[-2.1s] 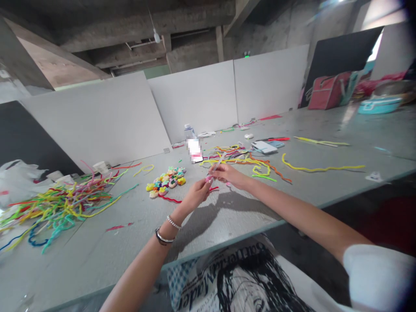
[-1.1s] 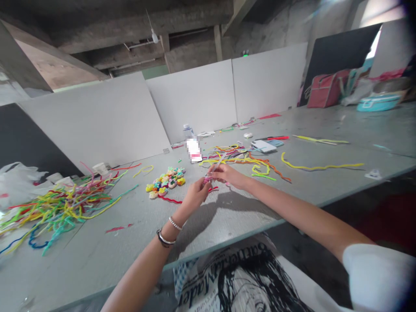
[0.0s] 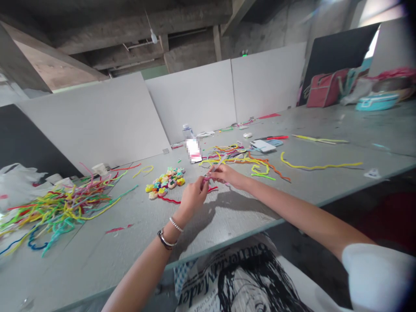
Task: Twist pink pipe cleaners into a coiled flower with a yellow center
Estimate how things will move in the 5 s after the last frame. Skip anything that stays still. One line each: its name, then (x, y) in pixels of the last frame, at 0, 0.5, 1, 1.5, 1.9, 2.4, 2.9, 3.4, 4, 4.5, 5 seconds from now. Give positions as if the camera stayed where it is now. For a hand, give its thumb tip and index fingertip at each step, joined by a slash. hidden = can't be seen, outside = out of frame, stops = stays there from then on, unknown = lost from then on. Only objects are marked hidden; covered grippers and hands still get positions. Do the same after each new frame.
left hand: (208, 183)/(208, 187) (207, 183)/(205, 190) (207, 181)/(207, 189) (206, 179)/(207, 187) (205, 179)/(202, 185) (206, 181)/(201, 188) (206, 179)/(202, 188) (206, 186)/(200, 192) (209, 178)/(206, 176) stops

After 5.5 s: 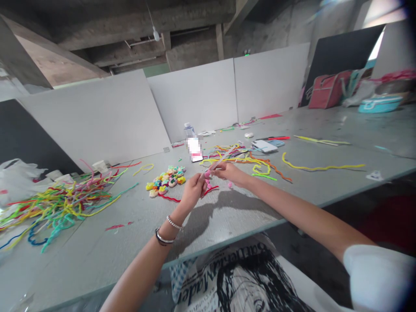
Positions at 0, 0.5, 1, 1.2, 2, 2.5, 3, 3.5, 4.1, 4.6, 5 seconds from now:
left hand: (207, 174)/(209, 182) (206, 175)/(211, 184) (209, 184)/(206, 185) (211, 185)/(208, 186) (207, 180)/(206, 186) (211, 180)/(206, 174) (204, 182)/(206, 177) (208, 177)/(212, 183) (210, 178)/(206, 172) (211, 180)/(206, 162) (201, 184)/(214, 167)

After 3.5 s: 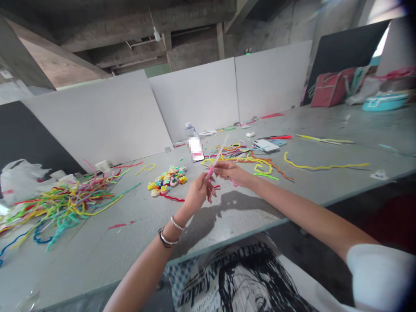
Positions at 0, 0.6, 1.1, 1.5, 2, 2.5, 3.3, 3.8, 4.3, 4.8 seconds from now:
left hand: (210, 176)/(214, 182) (212, 177)/(208, 171) (213, 180)/(208, 161) (202, 184)/(216, 166) (205, 181)/(216, 165) (209, 179)/(213, 163) (213, 181)/(213, 164) (226, 202)/(241, 190) (242, 221)/(256, 205) (240, 213)/(251, 198)

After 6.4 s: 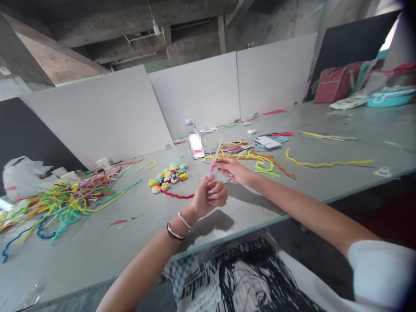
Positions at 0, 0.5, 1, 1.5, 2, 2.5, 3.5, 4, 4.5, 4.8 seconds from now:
left hand: (217, 176)/(212, 193) (211, 174)/(209, 183) (210, 176)/(212, 169) (201, 174)/(203, 164) (201, 180)/(207, 164) (210, 175)/(204, 165) (206, 174)/(205, 178) (204, 174)/(205, 179) (207, 170)/(209, 182) (208, 175)/(208, 183)

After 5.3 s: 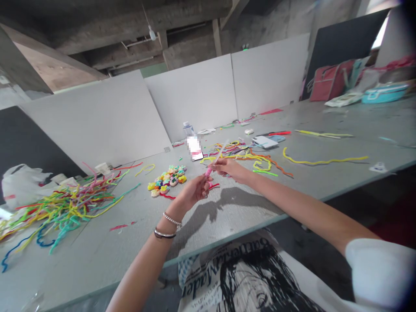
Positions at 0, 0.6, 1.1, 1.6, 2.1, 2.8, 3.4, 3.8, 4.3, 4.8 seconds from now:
thin translucent stick: (218, 157) (219, 158) (219, 159) (220, 159) (219, 161) (219, 160) (219, 163) (220, 166) (220, 166) (220, 162)
right hand: (211, 167)/(210, 170) (213, 160)/(214, 170) (214, 155)/(211, 171) (213, 158)/(212, 170) (216, 154)/(211, 167) (213, 162)/(211, 168) (214, 157)/(212, 167) (216, 154)/(213, 167) stops

